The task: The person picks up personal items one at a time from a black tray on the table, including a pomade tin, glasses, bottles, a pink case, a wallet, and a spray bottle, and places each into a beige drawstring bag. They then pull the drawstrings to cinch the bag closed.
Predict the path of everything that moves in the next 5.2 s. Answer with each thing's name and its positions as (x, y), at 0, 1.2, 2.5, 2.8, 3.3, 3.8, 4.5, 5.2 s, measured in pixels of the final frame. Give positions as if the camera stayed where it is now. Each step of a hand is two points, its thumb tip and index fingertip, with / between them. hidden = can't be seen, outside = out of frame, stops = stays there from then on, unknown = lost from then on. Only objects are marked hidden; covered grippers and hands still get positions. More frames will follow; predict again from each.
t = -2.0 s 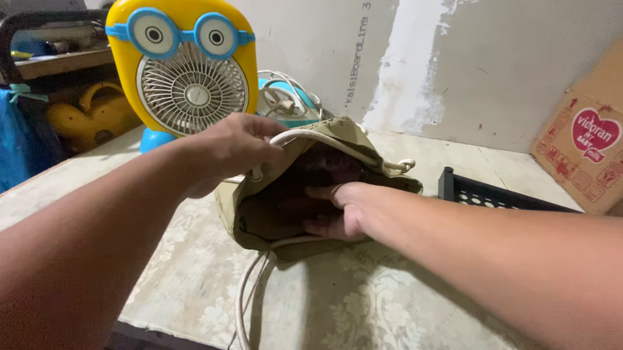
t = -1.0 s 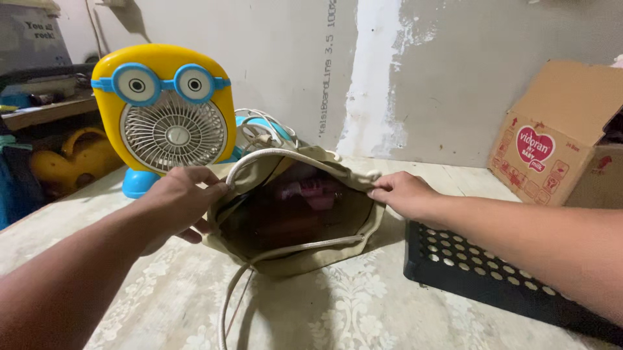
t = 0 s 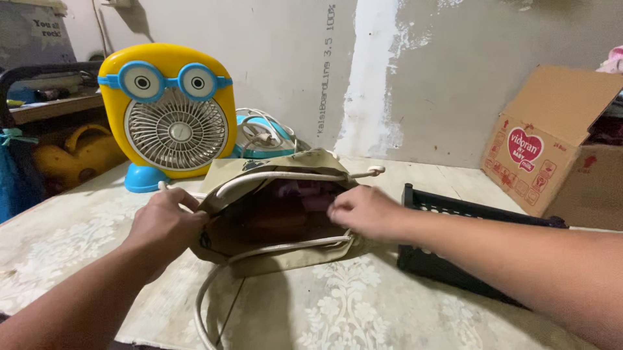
beige drawstring bag: (277, 209) (275, 210) (278, 203) (271, 205) (275, 203) (279, 205) (279, 202) (282, 193)
left hand: (204, 219)/(196, 215) (194, 213)/(203, 225) (199, 233)/(185, 222) (157, 239)/(151, 239) (215, 243)/(215, 221) (213, 233)/(208, 223) (210, 233)/(194, 234) (272, 190)/(268, 174)
right hand: (334, 215)/(333, 217) (205, 247)/(214, 243) (221, 221)/(221, 223) (239, 226)/(238, 220) (233, 221)/(241, 225) (241, 222)/(250, 223) (301, 216)/(311, 216) (292, 175)/(299, 181)

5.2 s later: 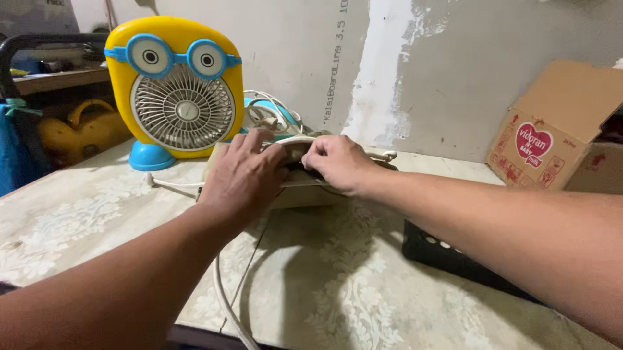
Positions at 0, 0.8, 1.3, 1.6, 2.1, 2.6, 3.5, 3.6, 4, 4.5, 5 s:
beige drawstring bag: (295, 178) (299, 175) (300, 175) (302, 176) (307, 174) (296, 174) (303, 176) (302, 173) (299, 174) (303, 177) (307, 181)
left hand: (288, 175)/(284, 158) (291, 169)/(283, 161) (296, 176)/(288, 167) (304, 175)/(304, 160) (347, 171)/(335, 157) (335, 175)/(334, 164) (342, 174)/(336, 163) (343, 166)/(340, 158) (359, 172)/(347, 166) (360, 179)/(347, 175) (346, 196)/(332, 174)
right hand: (305, 160)/(311, 167) (316, 158)/(323, 162) (344, 165)/(349, 170) (344, 162)/(349, 168) (348, 159)/(351, 164) (346, 161)/(350, 167) (366, 164)/(371, 169) (368, 161)/(373, 166) (365, 162)/(370, 164) (372, 178)/(380, 178) (389, 196)/(380, 166)

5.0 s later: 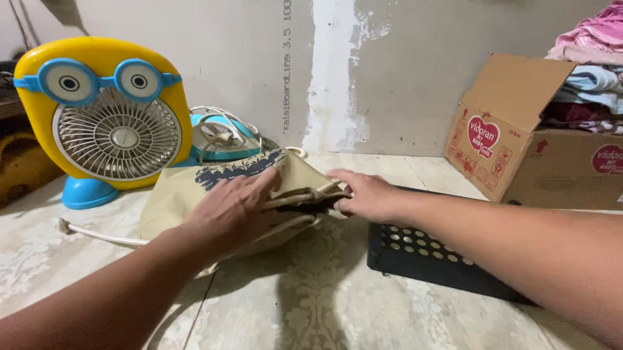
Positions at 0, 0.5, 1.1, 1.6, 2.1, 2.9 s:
beige drawstring bag: (248, 202) (246, 212) (230, 202) (240, 205) (233, 208) (235, 207)
left hand: (290, 214)/(273, 192) (211, 237)/(204, 236) (157, 172)/(138, 219) (216, 183)/(209, 195) (269, 221)/(266, 211) (265, 203)/(262, 202)
right hand: (340, 207)/(329, 175) (342, 187)/(333, 190) (330, 170)/(320, 173) (319, 178)/(323, 187) (324, 185)/(328, 185) (320, 211)/(324, 221)

